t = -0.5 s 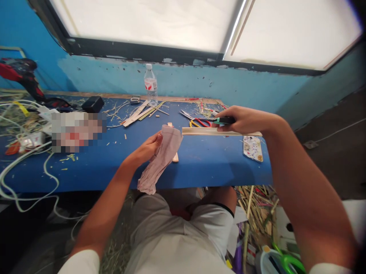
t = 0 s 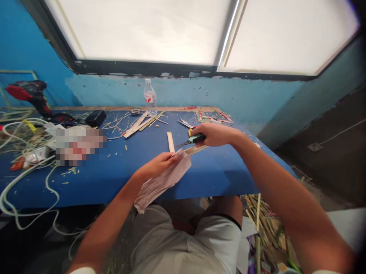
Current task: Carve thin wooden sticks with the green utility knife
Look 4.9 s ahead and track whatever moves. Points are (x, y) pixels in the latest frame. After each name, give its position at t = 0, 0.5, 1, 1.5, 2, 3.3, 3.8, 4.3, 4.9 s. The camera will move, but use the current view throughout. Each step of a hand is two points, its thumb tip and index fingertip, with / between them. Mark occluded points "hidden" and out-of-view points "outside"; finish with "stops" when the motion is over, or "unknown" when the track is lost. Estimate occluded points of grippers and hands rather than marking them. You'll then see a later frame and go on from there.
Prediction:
green and black utility knife: (195, 139) (211, 127) (199, 137) (198, 139) (190, 145) (194, 146) (198, 141) (198, 136) (194, 130)
flat wooden stick: (193, 150) (184, 133) (186, 138) (186, 139) (177, 133) hidden (185, 140) (183, 136) (178, 136)
pale pink cloth: (164, 181) (159, 185) (160, 189) (168, 189) (164, 184) hidden (160, 183) (158, 180) (151, 183)
left hand: (183, 158)/(180, 165) (178, 154)/(178, 159) (179, 159)/(178, 165) (181, 159)/(183, 165) (174, 151)/(175, 158) unknown
right hand: (201, 145)/(200, 145) (202, 126)/(202, 128) (191, 134)/(193, 140) (188, 139)/(192, 146) (186, 149)/(186, 141) (197, 146)/(198, 145) (200, 144)/(200, 143) (198, 141)/(199, 138) (198, 129)/(200, 129)

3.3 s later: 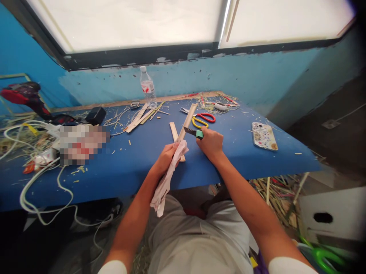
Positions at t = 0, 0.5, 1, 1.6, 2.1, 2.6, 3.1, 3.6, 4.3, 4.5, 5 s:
green and black utility knife: (198, 134) (203, 129) (203, 123) (198, 117) (202, 113) (208, 108) (191, 131) (191, 134) (202, 111) (196, 121) (206, 105)
flat wooden stick: hidden (189, 128) (186, 125) (181, 125) (180, 118) (162, 121) (174, 119) (176, 119) (182, 130) (180, 131) (170, 126)
pale pink cloth: hidden (168, 174) (165, 172) (158, 175) (158, 173) (162, 175) (167, 180) (163, 179) (158, 186) (157, 186) (159, 184)
right hand: (202, 134)/(203, 133) (205, 132)/(205, 130) (203, 128)/(204, 126) (201, 116)/(203, 115) unknown

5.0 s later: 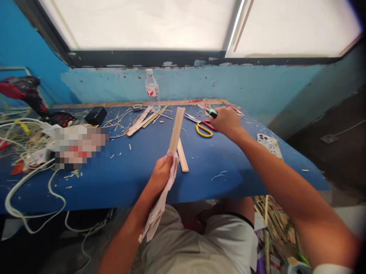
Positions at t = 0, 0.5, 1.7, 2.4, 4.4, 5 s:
green and black utility knife: (213, 113) (198, 129) (194, 134) (191, 130) (192, 117) (219, 108)
flat wooden stick: (176, 134) (182, 131) (181, 131) (176, 132) (173, 131) (169, 128)
pale pink cloth: (161, 198) (170, 190) (158, 189) (158, 188) (156, 182) (158, 182)
left hand: (175, 153)/(174, 163) (179, 155)/(175, 159) (171, 157)/(168, 164) (171, 151)/(170, 161) (170, 144)/(168, 155) (167, 142)/(166, 152)
right hand: (211, 118)/(213, 119) (208, 126)/(207, 127) (200, 135)/(199, 134) (199, 130)/(198, 129) (198, 115)/(199, 115) (223, 110)/(226, 109)

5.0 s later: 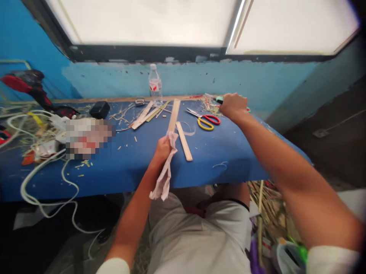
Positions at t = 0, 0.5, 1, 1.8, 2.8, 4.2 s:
green and black utility knife: (220, 100) (227, 137) (223, 170) (196, 109) (204, 103) (197, 110)
flat wooden stick: (173, 119) (173, 112) (182, 92) hidden (190, 96) (194, 97)
pale pink cloth: (165, 169) (166, 163) (172, 134) hidden (172, 137) (174, 138)
left hand: (172, 132)/(172, 141) (174, 127)/(173, 135) (182, 107)/(181, 113) unknown
right hand: (224, 102)/(226, 102) (223, 141)/(220, 142) (224, 175)/(207, 157) (190, 110)/(193, 115) (194, 104)/(197, 103) (201, 114)/(200, 111)

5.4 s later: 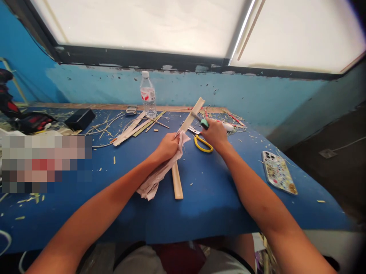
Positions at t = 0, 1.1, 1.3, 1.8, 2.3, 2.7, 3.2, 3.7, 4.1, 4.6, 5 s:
green and black utility knife: (204, 123) (193, 134) (192, 134) (191, 134) (191, 133) (192, 134) (191, 132) (193, 130) stops
flat wooden stick: (190, 118) (189, 114) (189, 113) (189, 113) (189, 110) (193, 110) (191, 110) (191, 108) (188, 113) stops
pale pink cloth: (161, 170) (161, 169) (161, 169) (161, 168) (160, 164) (160, 163) (162, 164) (164, 162) (163, 164) stops
right hand: (204, 130)/(202, 129) (193, 138)/(191, 137) (193, 138)/(191, 137) (188, 138)/(188, 135) (185, 139)/(186, 133) (185, 139)/(189, 138) (188, 136)/(190, 137) (189, 135)/(191, 138) (193, 133)/(194, 135) (193, 136)/(194, 138) (195, 135)/(197, 136)

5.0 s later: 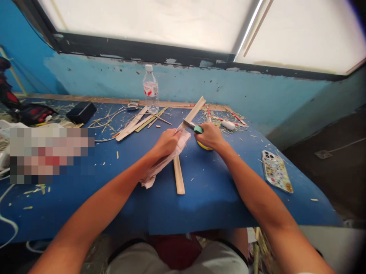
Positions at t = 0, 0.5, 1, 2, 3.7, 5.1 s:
green and black utility knife: (198, 129) (201, 128) (207, 120) (229, 120) (207, 135) (188, 126)
flat wooden stick: (192, 114) (192, 120) (192, 121) (199, 124) (172, 106) (185, 105)
left hand: (181, 132)/(180, 141) (181, 133)/(178, 142) (183, 134)/(180, 142) (185, 137)/(187, 145) (171, 121)/(173, 126) (185, 132)/(182, 133)
right hand: (198, 133)/(199, 134) (198, 133)/(199, 134) (206, 128)/(205, 129) (221, 122)/(221, 126) unknown

